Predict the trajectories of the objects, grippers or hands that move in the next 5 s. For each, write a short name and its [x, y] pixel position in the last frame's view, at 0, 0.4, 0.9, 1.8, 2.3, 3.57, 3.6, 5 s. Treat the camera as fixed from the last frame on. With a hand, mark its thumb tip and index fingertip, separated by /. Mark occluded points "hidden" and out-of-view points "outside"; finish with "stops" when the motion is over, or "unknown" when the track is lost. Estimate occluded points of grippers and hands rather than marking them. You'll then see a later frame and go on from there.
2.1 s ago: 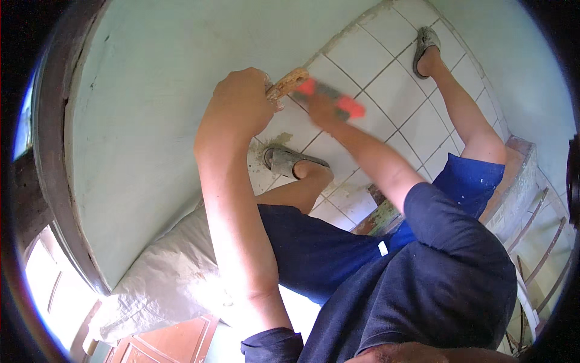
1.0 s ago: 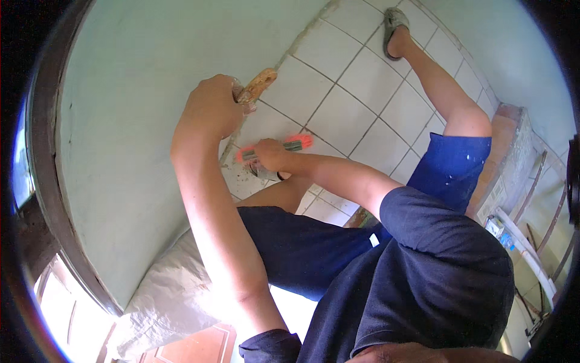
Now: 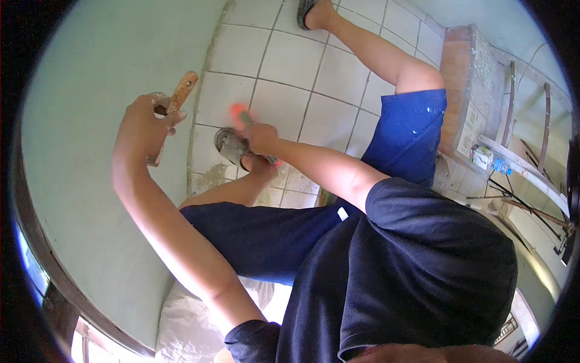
red and grey broom head: [252, 130] [354, 85] [269, 103] [311, 33] [332, 45] [312, 108] [314, 104] [323, 125]
wooden-handled putty scraper: [172, 109] [186, 87] [201, 73] outside outside [408, 22] [407, 21] outside
left hand: [182, 114]/[170, 109] [195, 91]/[181, 87] [210, 76]/[198, 71] outside outside [418, 30]/[401, 13] [417, 29]/[400, 12] outside
right hand: [255, 136]/[256, 127] [350, 101]/[353, 101] [283, 120]/[281, 116] [306, 52]/[310, 57] [329, 59]/[333, 63] [322, 115]/[324, 111] [321, 113]/[321, 110] [316, 138]/[316, 138]

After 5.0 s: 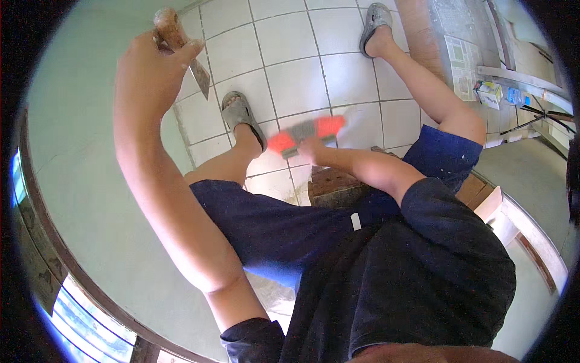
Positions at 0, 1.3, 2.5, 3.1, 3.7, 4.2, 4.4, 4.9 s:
red and grey broom head: [305, 135] outside [386, 34] [387, 56] outside [383, 60] [391, 110] [397, 132]
wooden-handled putty scraper: [185, 51] [201, 39] [247, 43] [260, 21] outside outside outside outside
left hand: [198, 42]/[173, 49] [217, 27]/[190, 37] [249, 38]/[236, 37] [265, 20]/[254, 19] outside outside outside outside
right hand: [304, 151]/[305, 150] outside [400, 47]/[400, 47] [400, 50]/[401, 48] [363, 4]/[364, 3] [392, 77]/[392, 77] [397, 128]/[397, 128] [396, 148]/[396, 150]

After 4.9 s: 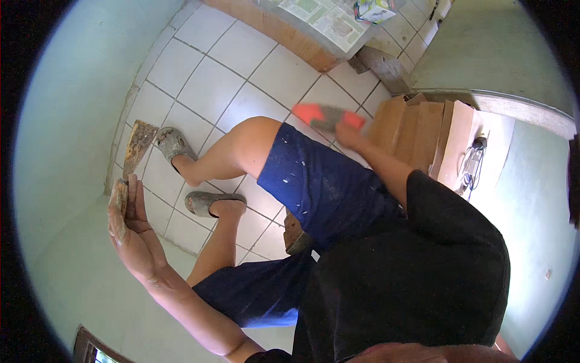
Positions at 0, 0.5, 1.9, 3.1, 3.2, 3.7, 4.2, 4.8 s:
red and grey broom head: [329, 118] [346, 93] [279, 73] [328, 123] [280, 89] [276, 157] [263, 67] [277, 62]
wooden-handled putty scraper: [127, 172] [134, 169] [143, 154] [144, 162] [145, 168] [148, 184] [149, 184] [143, 185]
left hand: [107, 204]/[120, 183] [114, 196]/[127, 179] [117, 189]/[136, 166] [147, 178]/[157, 166] [147, 181]/[156, 170] [147, 196]/[159, 188] [147, 197]/[157, 185] [143, 194]/[155, 190]
right hand: [339, 132]/[341, 133] [356, 102]/[359, 100] [290, 79]/[293, 79] [308, 112]/[312, 112] [299, 94]/[303, 92] [304, 133]/[309, 128] [259, 62]/[269, 54] [298, 57]/[307, 54]

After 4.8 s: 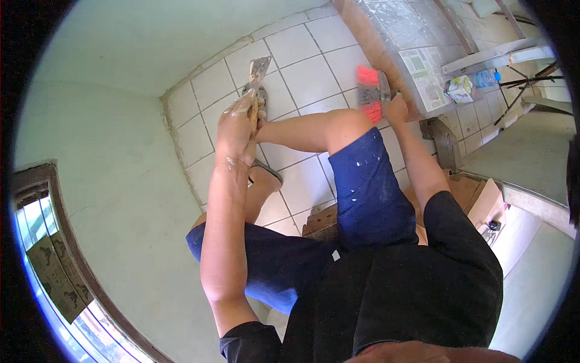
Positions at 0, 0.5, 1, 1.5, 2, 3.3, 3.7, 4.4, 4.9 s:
wooden-handled putty scraper: [255, 89] [258, 81] [245, 85] [222, 98] [245, 99] [298, 255] [350, 326] [522, 193] [556, 205]
low wooden stool: [322, 223] [322, 223] [322, 223] [331, 219] [322, 222] [411, 306] stops
left hand: [249, 95]/[259, 100] [253, 87]/[263, 93] [244, 88]/[250, 93] [221, 102]/[228, 110] [244, 100]/[246, 108] [295, 190]/[239, 145] [385, 316]/[347, 287] [536, 176]/[510, 130] [564, 189]/[550, 147]
right hand: [389, 98]/[395, 100] [374, 138]/[377, 137] [369, 176]/[370, 167] [392, 215]/[394, 204] [379, 215]/[382, 204] [341, 309]/[268, 249] [368, 326]/[343, 299] [367, 322]/[341, 292] [224, 319]/[236, 307]

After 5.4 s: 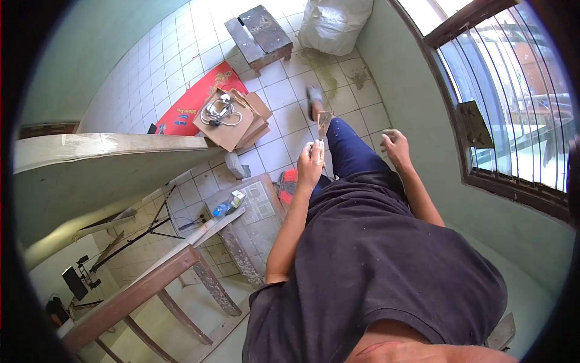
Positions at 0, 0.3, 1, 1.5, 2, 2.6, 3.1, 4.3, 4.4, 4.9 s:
red and grey broom head: [287, 186] [287, 186] [287, 186] [287, 186] [291, 194] [299, 127] [310, 139] [336, 158] [331, 139] [342, 104]
wooden-handled putty scraper: [322, 134] [324, 133] [317, 176] [303, 190] [300, 180] [310, 163] [308, 163] [318, 155] [323, 156] [335, 149]
left hand: [316, 141]/[323, 151] [318, 139]/[323, 149] [313, 172]/[321, 177] [302, 189]/[308, 189] [302, 179]/[308, 179] [312, 162]/[316, 161] [310, 162]/[315, 162] [319, 155]/[326, 157] [324, 155]/[331, 158] [336, 149]/[343, 153]
right hand: [382, 135]/[382, 134] [329, 136]/[332, 147] [331, 162]/[337, 165] [294, 181]/[286, 174] [296, 188]/[291, 183] [294, 119]/[297, 116] [320, 140]/[320, 134] [344, 153]/[342, 151] [337, 132]/[335, 128] [347, 107]/[344, 99]

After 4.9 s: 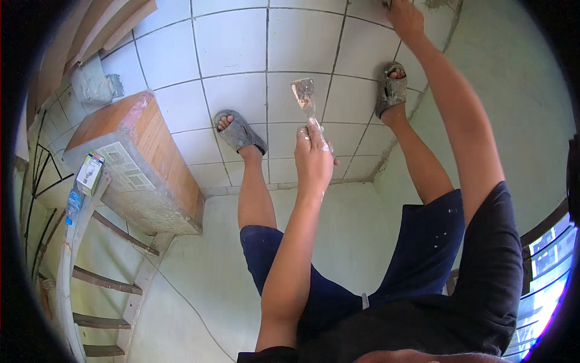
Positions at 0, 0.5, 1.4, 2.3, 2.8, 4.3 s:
red and grey broom head: [384, 4] [378, 26] stops
wooden-handled putty scraper: [310, 113] [282, 117] [249, 57] [247, 77] [282, 65] [280, 23]
left hand: [311, 120]/[324, 135] [286, 132]/[289, 134] [272, 148]/[261, 147] [275, 146]/[267, 147] [274, 143]/[268, 144] [293, 137]/[282, 136]
right hand: [385, 12]/outside [280, 111]/[275, 128] [245, 57]/[242, 64] [240, 67]/[243, 84] [281, 48]/[276, 61] [278, 21]/[273, 25]

